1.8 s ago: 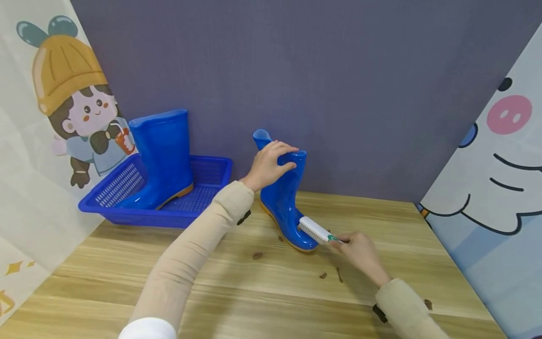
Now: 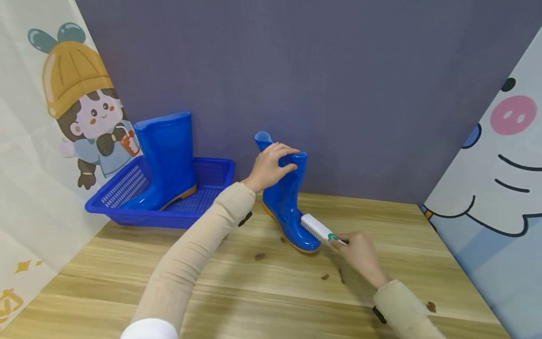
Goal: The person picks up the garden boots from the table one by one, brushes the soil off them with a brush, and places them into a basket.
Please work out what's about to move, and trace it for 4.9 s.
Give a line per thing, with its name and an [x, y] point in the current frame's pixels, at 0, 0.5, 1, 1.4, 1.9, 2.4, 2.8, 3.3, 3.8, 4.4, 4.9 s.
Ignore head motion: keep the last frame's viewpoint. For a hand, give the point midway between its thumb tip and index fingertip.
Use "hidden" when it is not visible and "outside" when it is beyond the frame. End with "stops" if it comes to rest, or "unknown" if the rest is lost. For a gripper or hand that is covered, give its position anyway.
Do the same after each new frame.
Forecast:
blue rubber boot: [285, 201] [286, 201] [285, 201] [285, 201] [285, 201] [286, 200] [286, 200] [287, 201] [292, 204] [293, 202] [297, 199]
white scrub brush: [321, 230] [336, 240] [344, 242] [333, 236] [322, 221] [332, 225] [326, 223] [340, 230] [340, 228] [347, 230] [348, 228]
left hand: [301, 158] [301, 158] [301, 158] [301, 158] [301, 158] [301, 158] [301, 157] [304, 156] [308, 157] [307, 152] [308, 147]
right hand: [337, 240] [351, 251] [362, 253] [350, 247] [334, 232] [344, 235] [340, 234] [353, 242] [356, 242] [361, 243] [364, 241]

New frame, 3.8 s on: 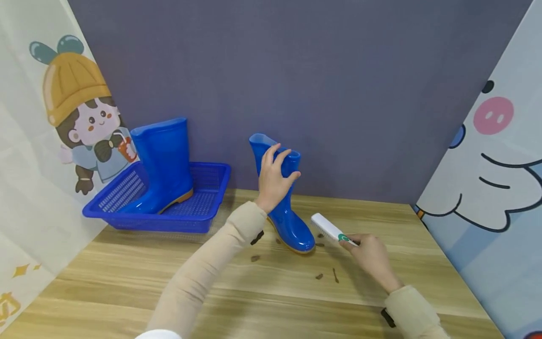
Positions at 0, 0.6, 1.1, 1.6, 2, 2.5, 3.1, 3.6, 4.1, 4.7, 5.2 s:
blue rubber boot: [283, 205] [284, 203] [287, 201] [285, 190] [272, 188] [264, 196] [263, 196] stops
white scrub brush: [331, 229] [338, 231] [339, 229] [341, 227] [342, 226] [333, 227] [325, 225] [312, 203] [281, 171] [271, 169] [275, 171]
left hand: [298, 160] [297, 154] [297, 150] [289, 133] [273, 137] [258, 152] [261, 146] [252, 148] stops
right hand: [347, 242] [352, 243] [354, 241] [355, 239] [355, 238] [347, 239] [339, 236] [322, 216] [289, 183] [278, 181] [284, 183]

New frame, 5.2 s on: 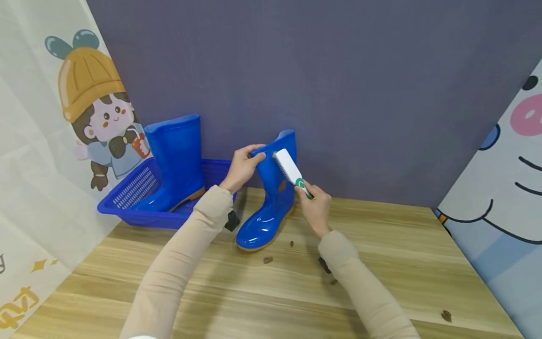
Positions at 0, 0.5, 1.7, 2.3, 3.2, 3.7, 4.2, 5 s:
white scrub brush: [291, 171] [300, 170] [300, 173] [297, 163] [302, 168] stops
right hand: [300, 184] [308, 184] [309, 186] [307, 176] [311, 181] stops

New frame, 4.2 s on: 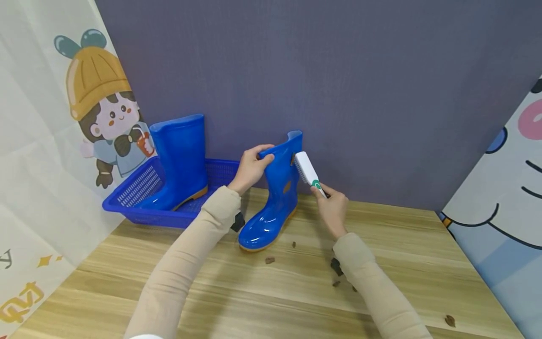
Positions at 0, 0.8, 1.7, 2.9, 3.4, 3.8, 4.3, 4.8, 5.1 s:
white scrub brush: [309, 173] [307, 173] [308, 170] [313, 174] [328, 186] [337, 194] [327, 200] [304, 198] [308, 203]
left hand: [276, 150] [277, 151] [278, 151] [278, 150] [276, 153] [282, 158] [280, 161] stops
right hand: [317, 185] [316, 184] [319, 182] [325, 186] [340, 200] [352, 209] [339, 215] [317, 212] [322, 216]

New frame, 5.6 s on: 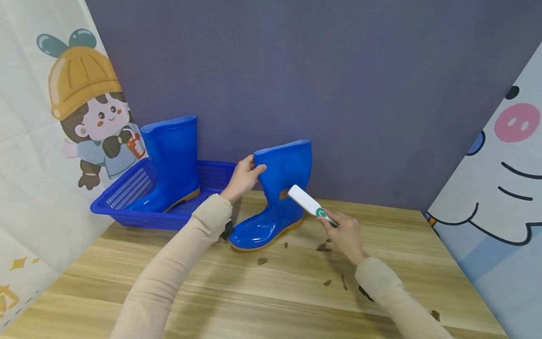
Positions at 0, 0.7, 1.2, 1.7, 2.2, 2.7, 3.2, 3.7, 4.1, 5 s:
white scrub brush: [309, 203] [300, 204] [311, 205] [299, 200] [306, 203] [307, 198] [308, 201] [318, 206] [303, 196] [312, 202]

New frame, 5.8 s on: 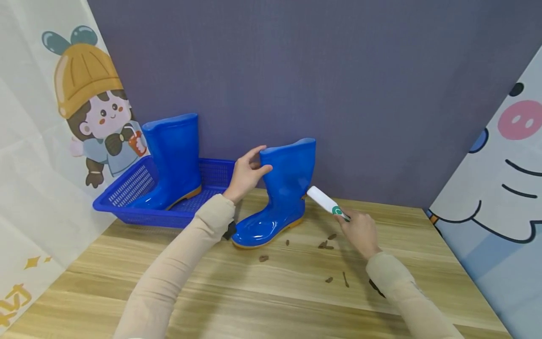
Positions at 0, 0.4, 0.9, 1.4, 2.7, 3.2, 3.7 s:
white scrub brush: [327, 202] [313, 189] [308, 176] [315, 191] [321, 190] [327, 186] [360, 219]
left hand: [271, 155] [270, 155] [271, 155] [270, 155] [271, 155] [273, 155] [290, 156]
right hand: [340, 213] [326, 201] [320, 191] [329, 204] [334, 202] [341, 202] [372, 234]

